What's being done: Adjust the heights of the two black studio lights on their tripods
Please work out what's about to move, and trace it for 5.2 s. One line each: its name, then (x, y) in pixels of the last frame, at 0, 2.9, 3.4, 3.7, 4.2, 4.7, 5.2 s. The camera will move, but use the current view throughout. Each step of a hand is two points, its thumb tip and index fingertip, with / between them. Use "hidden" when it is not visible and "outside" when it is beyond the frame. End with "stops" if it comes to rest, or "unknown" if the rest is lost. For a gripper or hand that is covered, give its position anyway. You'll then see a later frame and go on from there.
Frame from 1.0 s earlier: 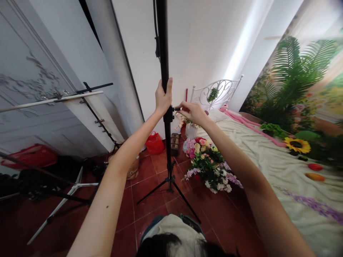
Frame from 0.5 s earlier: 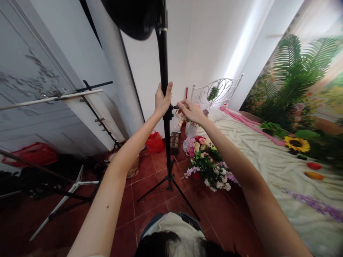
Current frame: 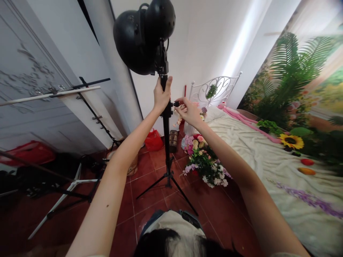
black studio light with dome reflector on tripod: (160, 50) (158, 60) (155, 61) (158, 59) (158, 58) (155, 60) (157, 102)
left hand: (170, 78)/(170, 80) (169, 94)/(168, 93) (168, 95)/(168, 94) (169, 95)/(168, 94) (168, 95)/(168, 95) (168, 97)/(168, 96) (170, 124)/(168, 123)
right hand: (175, 108)/(176, 103) (172, 156)/(172, 156) unknown

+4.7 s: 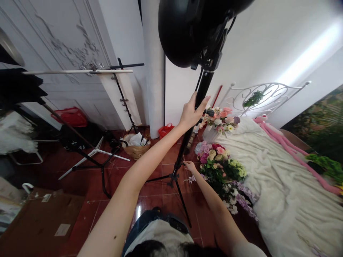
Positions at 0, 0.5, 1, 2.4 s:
black studio light with dome reflector on tripod: (206, 43) (186, 100) (181, 115) (178, 137)
left hand: (207, 100)/(206, 99) (195, 132)/(192, 130) (190, 141)/(188, 139) (185, 151)/(182, 149)

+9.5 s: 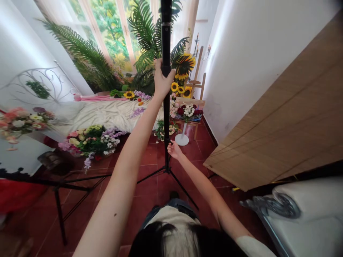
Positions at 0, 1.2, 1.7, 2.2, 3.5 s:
black studio light with red label on tripod: (166, 57) (169, 26) (171, 82) (173, 87) (170, 85)

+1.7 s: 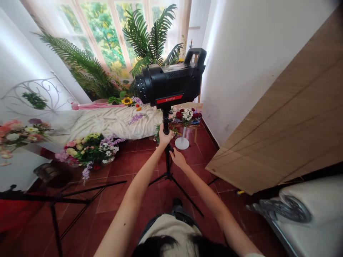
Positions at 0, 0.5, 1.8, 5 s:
black studio light with dome reflector on tripod: (46, 198) (46, 198) (46, 198) outside
left hand: (172, 131)/(169, 126) (171, 133)/(169, 129) (172, 133)/(169, 129) outside
right hand: (170, 152)/(171, 151) (173, 147)/(170, 153) (173, 147)/(174, 154) outside

